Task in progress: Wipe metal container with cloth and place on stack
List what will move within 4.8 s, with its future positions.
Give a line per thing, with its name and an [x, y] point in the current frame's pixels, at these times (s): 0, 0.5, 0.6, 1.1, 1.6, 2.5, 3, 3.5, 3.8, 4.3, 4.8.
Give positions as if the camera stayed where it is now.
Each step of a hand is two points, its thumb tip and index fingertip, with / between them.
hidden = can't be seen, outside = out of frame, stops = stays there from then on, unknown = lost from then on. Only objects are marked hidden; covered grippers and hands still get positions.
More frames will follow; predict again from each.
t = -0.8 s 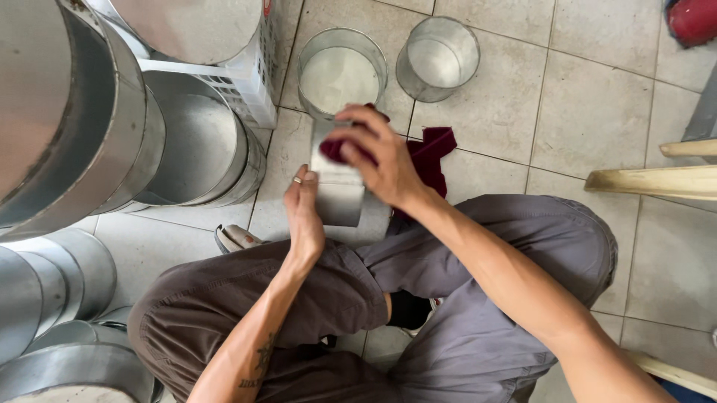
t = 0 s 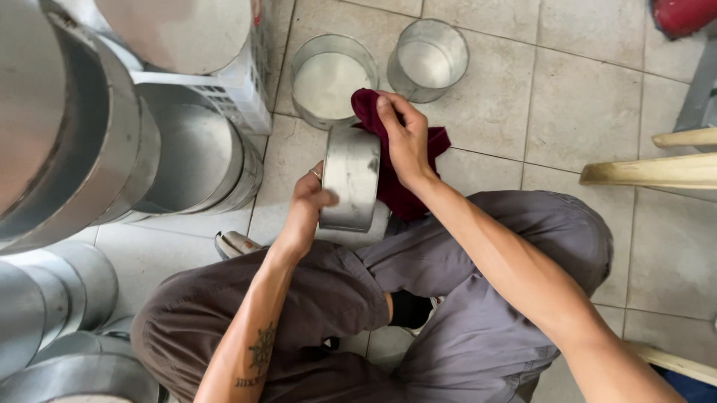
round metal container: [351, 179] [350, 185] [356, 179] [361, 171] [339, 173] [357, 178] [334, 179] [356, 175] [332, 185] [340, 177] [320, 163]
maroon cloth: [398, 154] [396, 164] [400, 158] [404, 150] [380, 170] [402, 151] [390, 163] [408, 156] [407, 169] [391, 175] [400, 174]
left hand: [341, 198]/[347, 161] [322, 175]/[336, 174] [328, 177]/[348, 179] [348, 193]/[355, 194] [318, 168]/[338, 171] [333, 193]/[338, 175] [318, 180]/[332, 188] [334, 190]/[345, 196] [320, 171]/[311, 163] [326, 174]/[341, 184] [281, 164]/[294, 166]
right hand: [381, 101]/[370, 96] [360, 124]/[340, 118] [370, 120]/[351, 113] [390, 106]/[373, 99] [330, 203]/[322, 192] [374, 121]/[346, 114] [348, 149]/[325, 131] [395, 108]/[374, 94] [351, 150]/[335, 135] [339, 191]/[321, 170] [353, 196]/[332, 161]

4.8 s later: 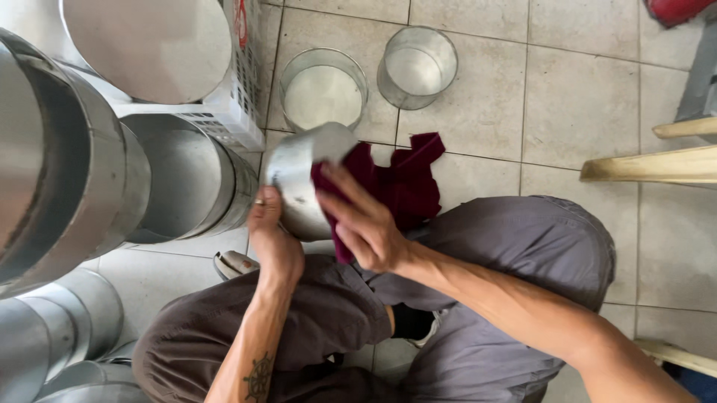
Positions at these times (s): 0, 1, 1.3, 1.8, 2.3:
round metal container: [310, 181] [343, 207] [346, 209] outside outside
maroon cloth: [387, 190] [384, 176] [391, 180] [368, 216] [366, 220]
left hand: [271, 185]/[284, 186] [325, 204]/[329, 217] [345, 226]/[333, 234] outside outside
right hand: [341, 216]/[318, 182] [350, 172]/[320, 163] [367, 127]/[348, 121] [345, 177]/[329, 176] [348, 176]/[333, 174]

